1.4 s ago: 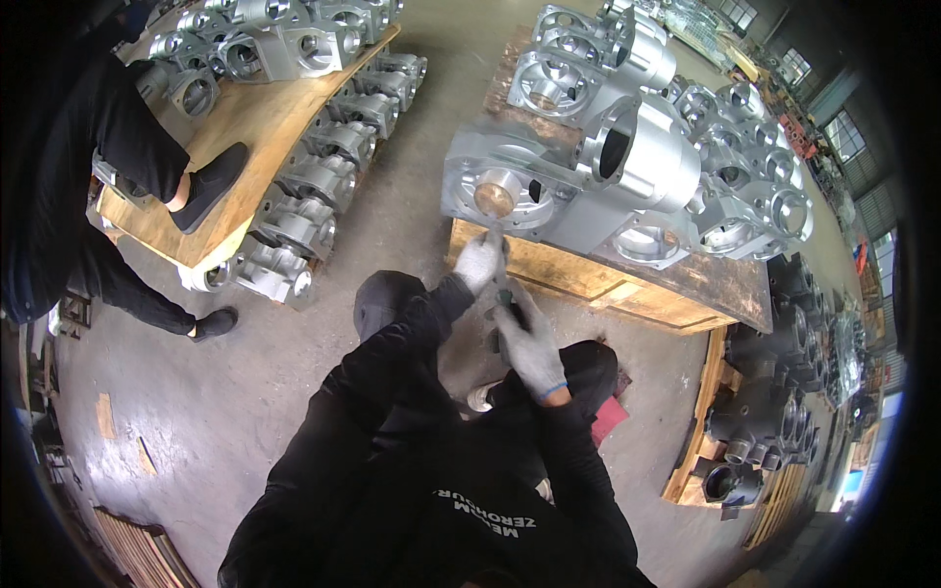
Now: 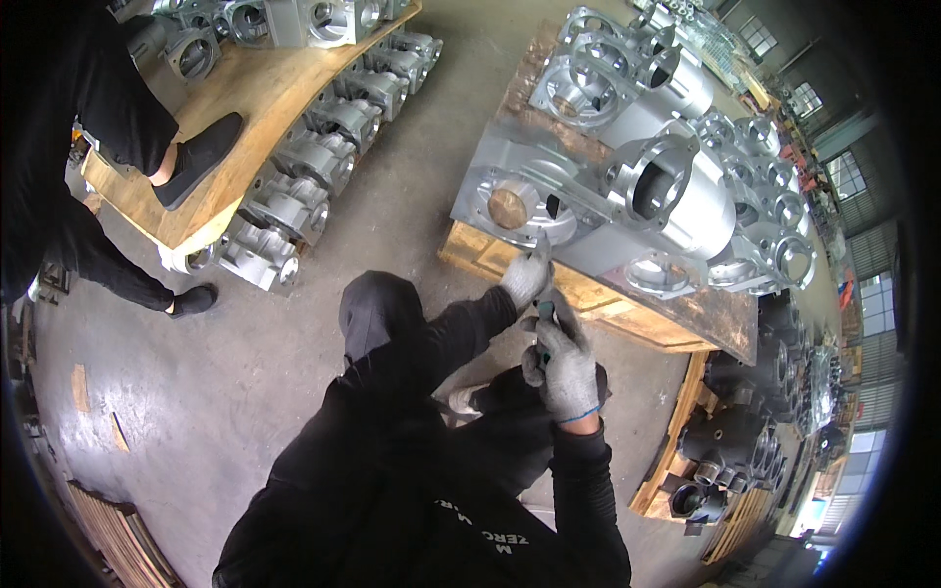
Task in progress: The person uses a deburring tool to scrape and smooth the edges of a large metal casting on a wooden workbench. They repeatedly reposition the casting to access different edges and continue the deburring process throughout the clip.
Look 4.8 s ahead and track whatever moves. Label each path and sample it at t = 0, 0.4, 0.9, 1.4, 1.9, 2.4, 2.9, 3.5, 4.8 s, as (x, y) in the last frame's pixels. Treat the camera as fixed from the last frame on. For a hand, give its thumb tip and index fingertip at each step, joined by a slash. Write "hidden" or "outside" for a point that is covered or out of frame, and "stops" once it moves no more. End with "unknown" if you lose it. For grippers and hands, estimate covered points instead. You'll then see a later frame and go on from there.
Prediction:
large silver metal casting: (610, 220) (610, 220) (610, 220) (610, 220) (610, 220) (610, 220) (610, 220) (601, 165) (599, 158)
metal file with green-black handle: (545, 282) (531, 272) (528, 249) (546, 250) (540, 254) (542, 258) (513, 319) (498, 245) (490, 228)
left hand: (548, 234)/(550, 260) (520, 225)/(520, 251) (521, 225)/(520, 251) (528, 227)/(529, 250) (526, 224)/(532, 252) (532, 229)/(533, 252) (710, 202)/(717, 150) (669, 57)/(653, 48) (649, 50)/(636, 48)
right hand: (542, 324)/(542, 303) (543, 323)/(549, 282) (554, 283)/(549, 265) (576, 273)/(571, 261) (573, 278)/(564, 263) (559, 285)/(557, 271) (508, 351)/(526, 337) (488, 275)/(486, 278) (491, 236)/(473, 251)

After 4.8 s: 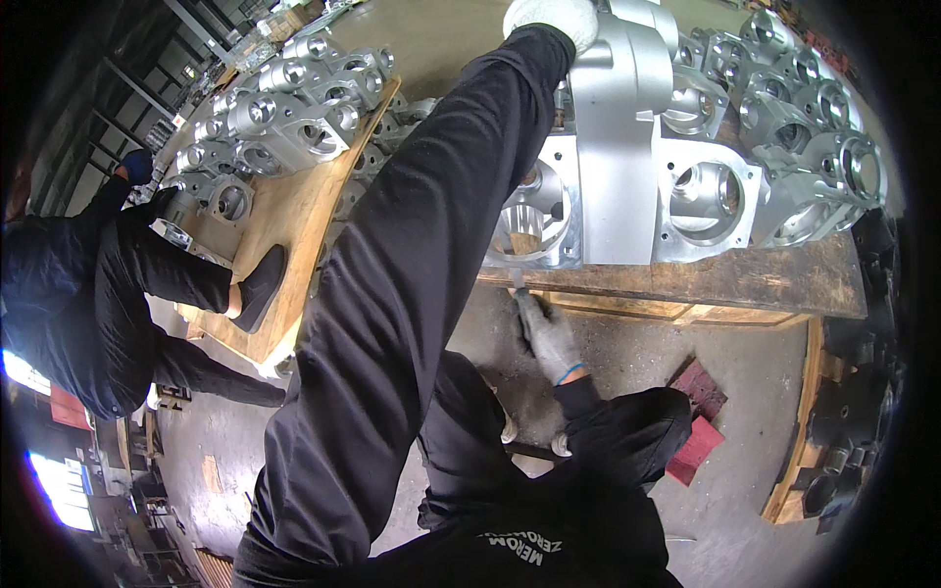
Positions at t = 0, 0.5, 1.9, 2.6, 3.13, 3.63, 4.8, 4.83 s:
large silver metal casting: (615, 154) (609, 161) (565, 196) (584, 175) (562, 174) (506, 214) (474, 241) (475, 242)
metal file with green-black handle: (518, 279) (523, 286) (720, 287) (760, 255) (714, 318) (658, 375) (636, 351) (637, 354)
left hand: (574, 16)/(564, 21) (546, 17)/(535, 15) (470, 87)/(487, 55) (518, 38)/(524, 77) (443, 70)/(471, 95) (351, 242)/(374, 225) (366, 302)/(385, 286) (365, 303)/(386, 286)
right hand: (519, 288)/(510, 307) (529, 298)/(525, 324) (657, 312)/(680, 313) (709, 264)/(719, 271) (670, 355)/(691, 340) (648, 415)/(667, 382) (624, 407)/(632, 378) (627, 404)/(635, 375)

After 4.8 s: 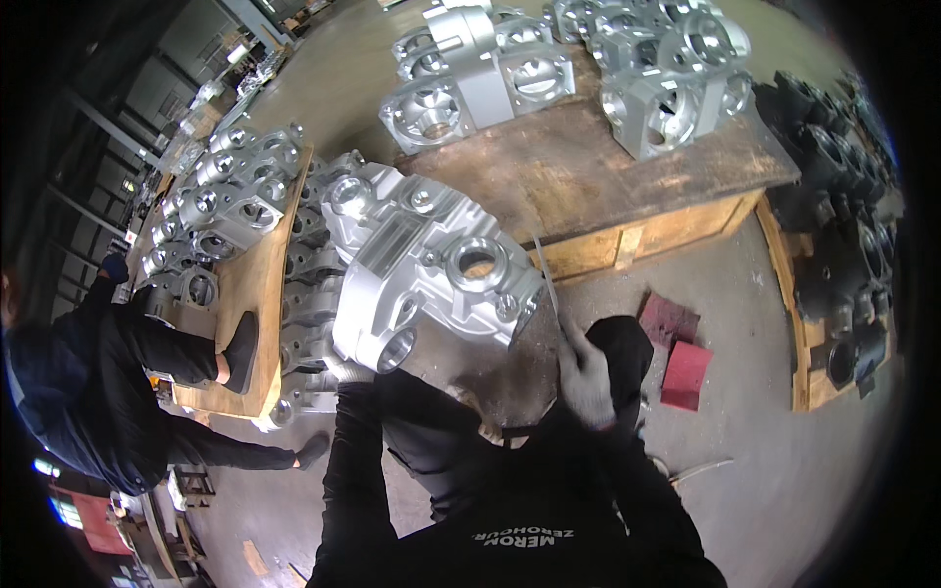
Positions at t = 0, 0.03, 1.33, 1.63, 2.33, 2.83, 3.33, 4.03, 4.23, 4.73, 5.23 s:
large silver metal casting: (409, 262) (410, 262) (427, 262) (430, 263) (432, 258) (435, 252) (417, 263) (421, 262) (417, 264) (413, 263) (419, 258)
metal file with green-black handle: (551, 291) (552, 293) (361, 166) (367, 153) (400, 177) (434, 206) (476, 227) (536, 259) (525, 247) (511, 237) (499, 224)
left hand: (325, 333)/(338, 317) (324, 334)/(339, 316) (359, 340)/(367, 341) (361, 340)/(366, 344) (353, 337)/(365, 329) (346, 338)/(359, 322) (348, 315)/(367, 299) (331, 336)/(348, 318) (328, 336)/(345, 318) (326, 340)/(343, 323) (327, 333)/(346, 312)
right hand: (561, 343)/(560, 316) (562, 339)/(560, 312) (361, 145)/(368, 138) (367, 133)/(383, 120) (403, 163)/(424, 155) (457, 208)/(455, 200) (453, 229)/(465, 230) (532, 258)/(535, 252) (539, 256)/(534, 255) (519, 253)/(519, 251) (518, 232)/(527, 240)

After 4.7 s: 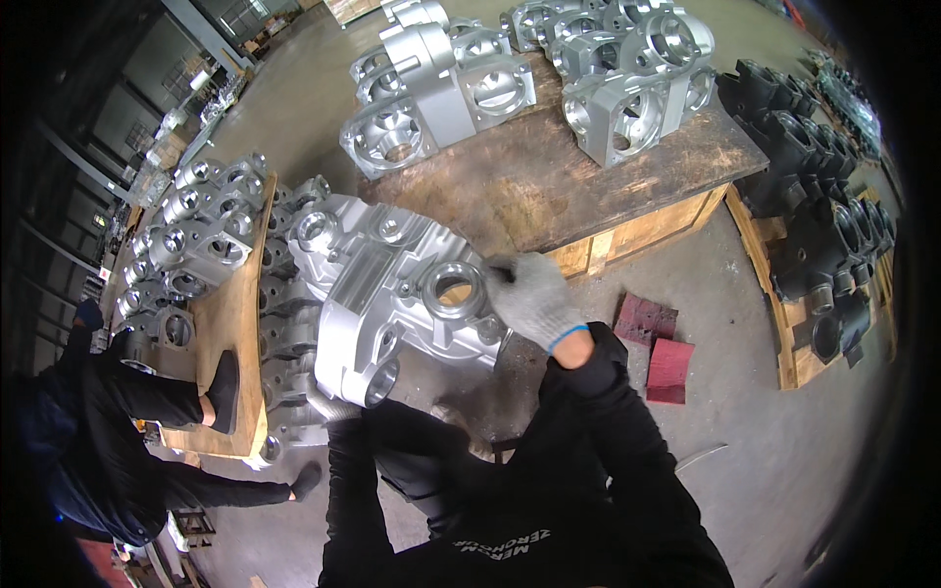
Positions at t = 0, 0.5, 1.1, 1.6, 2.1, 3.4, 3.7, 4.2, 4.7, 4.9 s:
large silver metal casting: (385, 290) (391, 284) (392, 252) (411, 204) (416, 202) (454, 213) (443, 198) (437, 185) (450, 204) (461, 205)
metal file with green-black handle: (482, 262) (470, 250) (563, 189) (569, 191) (585, 190) (649, 143) (599, 134) (597, 138) (602, 124) (604, 118)
left hand: (306, 375)/(321, 355) (307, 368)/(323, 346) (282, 287)/(307, 276) (301, 124)/(325, 149) (298, 171)/(305, 170) (304, 247)/(325, 249) (302, 219)/(331, 217) (310, 195)/(329, 201) (333, 244)/(331, 245) (344, 238)/(340, 239)
right hand: (492, 278)/(492, 275) (489, 257)/(499, 262) (579, 215)/(577, 203) (555, 240)/(560, 228) (543, 226)/(562, 215) (604, 180)/(614, 184) (570, 154)/(604, 158) (565, 166)/(595, 169) (576, 168)/(591, 177) (576, 158)/(589, 162)

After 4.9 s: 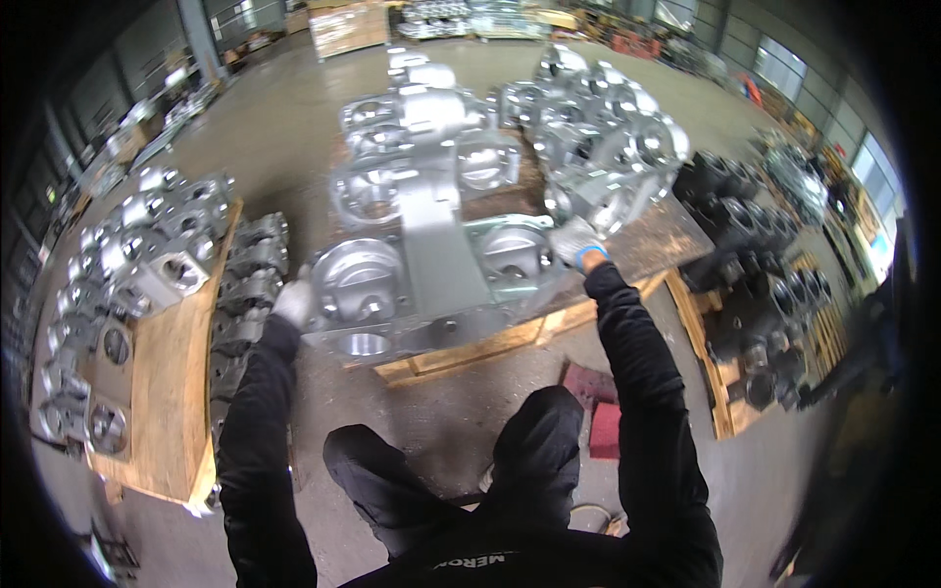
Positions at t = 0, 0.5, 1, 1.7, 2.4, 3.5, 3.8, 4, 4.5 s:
large silver metal casting: (438, 272) (434, 283) (443, 274) (444, 271) (445, 273) (409, 289) (404, 286) stops
metal file with green-black handle: (585, 208) (591, 196) (592, 278) (551, 218) (566, 239) (493, 239) (441, 224) stops
left hand: (314, 286)/(307, 287) (399, 304)/(380, 308) (392, 306)/(378, 311) (381, 306)/(373, 309) (382, 304)/(375, 314) (403, 298)/(387, 315) (406, 297)/(391, 313) stops
right hand: (551, 240)/(559, 244) (585, 236)/(594, 223) (616, 307)/(609, 287) (577, 256)/(570, 238) (575, 249)/(573, 241) (507, 256)/(510, 248) (476, 242)/(470, 229) (462, 240)/(458, 229) (444, 231)/(441, 218)

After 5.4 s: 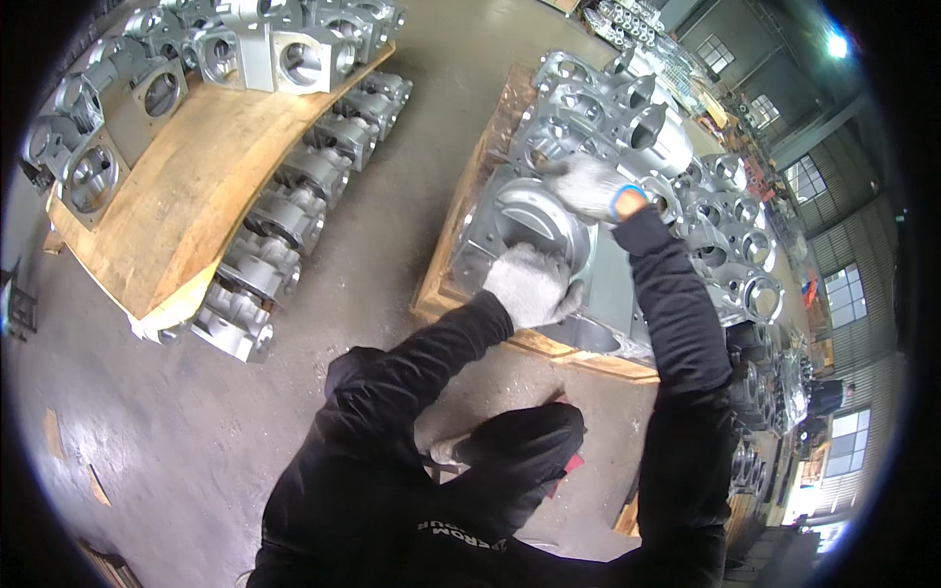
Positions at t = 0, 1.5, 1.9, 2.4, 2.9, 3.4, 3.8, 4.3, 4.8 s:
large silver metal casting: (595, 272) (584, 311) (608, 277) (599, 278) (599, 273) (597, 278) (605, 276) stops
metal file with green-black handle: (526, 168) (490, 233) (461, 235) (457, 277) (436, 292) (442, 289) (437, 312) (669, 366) (652, 303)
left hand: (577, 284)/(552, 276) (579, 286)/(568, 251) (573, 276)/(563, 244) (468, 341)/(494, 319) (511, 233)/(507, 216) (502, 228)/(510, 211) (503, 228)/(506, 211) (551, 266)/(521, 260) (548, 260)/(515, 253)
right hand: (551, 185)/(544, 171) (536, 257)/(521, 236) (517, 274)/(491, 250) (496, 322)/(489, 294) (446, 296)/(422, 296) (458, 288)/(440, 297) (450, 333)/(437, 354) (668, 379)/(658, 380) (647, 324)/(648, 325)

